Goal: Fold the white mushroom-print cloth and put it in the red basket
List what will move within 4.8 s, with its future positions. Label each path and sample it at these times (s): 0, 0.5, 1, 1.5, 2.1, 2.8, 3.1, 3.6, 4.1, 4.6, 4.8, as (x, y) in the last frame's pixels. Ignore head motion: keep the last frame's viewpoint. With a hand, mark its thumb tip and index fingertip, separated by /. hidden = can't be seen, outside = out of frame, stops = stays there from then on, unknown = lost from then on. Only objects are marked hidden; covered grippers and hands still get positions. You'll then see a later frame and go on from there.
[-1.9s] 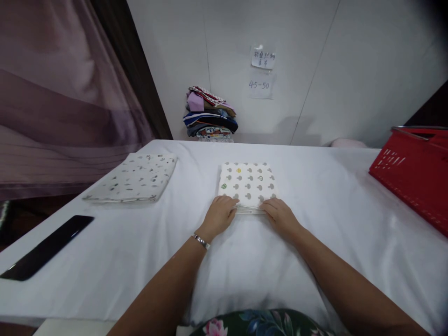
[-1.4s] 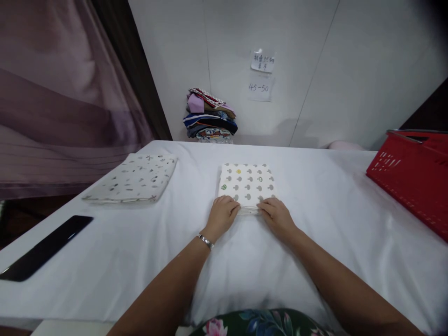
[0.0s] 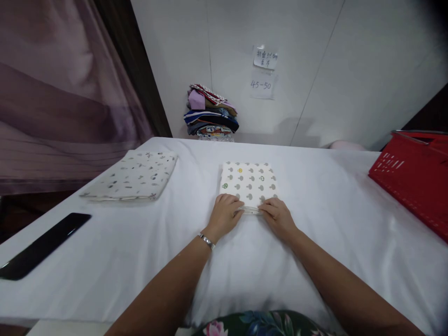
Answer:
left hand: (242, 211)/(246, 208) (243, 209)/(247, 212) (228, 207)/(228, 206) (220, 209)/(224, 208) (251, 214)/(252, 199) (247, 213)/(251, 201) stops
right hand: (263, 210)/(257, 209) (263, 208)/(255, 207) (254, 221)/(244, 208) (254, 221)/(244, 208) (251, 221)/(243, 207) (282, 207)/(277, 205) (282, 206)/(276, 205) (282, 205)/(277, 204) (283, 207)/(278, 204) (283, 207)/(278, 202) (281, 207)/(274, 203)

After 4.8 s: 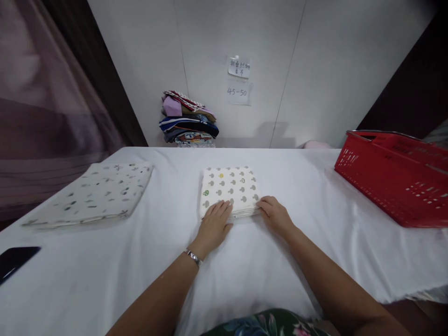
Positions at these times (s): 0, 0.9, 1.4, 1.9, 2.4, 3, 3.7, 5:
left hand: (229, 222)/(234, 207) (229, 223)/(233, 207) (229, 223)/(233, 207) (230, 221)/(234, 209) (231, 220)/(234, 209) (228, 219)/(234, 211) (228, 220)/(234, 211) (230, 213)/(231, 206)
right hand: (262, 208)/(256, 205) (253, 208)/(248, 210) (255, 207)/(251, 209) (251, 209)/(247, 209) (252, 211)/(247, 210) (265, 201)/(264, 205) (261, 201)/(267, 208) (240, 209)/(242, 193)

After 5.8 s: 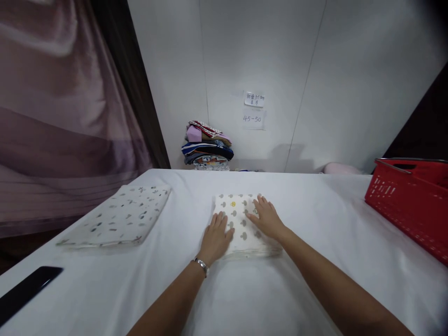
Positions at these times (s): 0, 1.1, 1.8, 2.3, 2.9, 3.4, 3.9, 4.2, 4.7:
white mushroom-print cloth: (242, 222) (242, 221) (244, 222) (264, 234) (264, 231) (263, 232) (260, 234) (264, 236) (259, 242)
left hand: (232, 230)/(228, 217) (233, 208)/(227, 199) (220, 218)/(210, 216) (253, 256)/(255, 256) (221, 225)/(221, 214) (220, 223)/(219, 217) (245, 237)/(245, 243) (248, 240)/(246, 238) (232, 238)/(234, 236)
right hand: (248, 215)/(254, 202) (249, 213)/(255, 202) (268, 227)/(273, 212) (293, 221)/(293, 208) (256, 280)/(248, 247) (260, 264)/(253, 237) (278, 216)/(282, 210) (280, 216)/(281, 221) (282, 221)/(278, 228)

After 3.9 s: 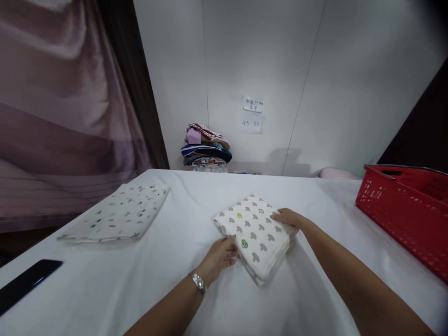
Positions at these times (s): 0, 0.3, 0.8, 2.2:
white mushroom-print cloth: (253, 233) (257, 235) (251, 241) (259, 241)
left hand: (238, 235)/(238, 242) (241, 239)/(239, 237) (226, 237)/(228, 235) (256, 237)/(251, 232)
right hand: (271, 217)/(275, 212) (272, 217)/(273, 222) (274, 221)/(270, 229) (261, 241)/(268, 236)

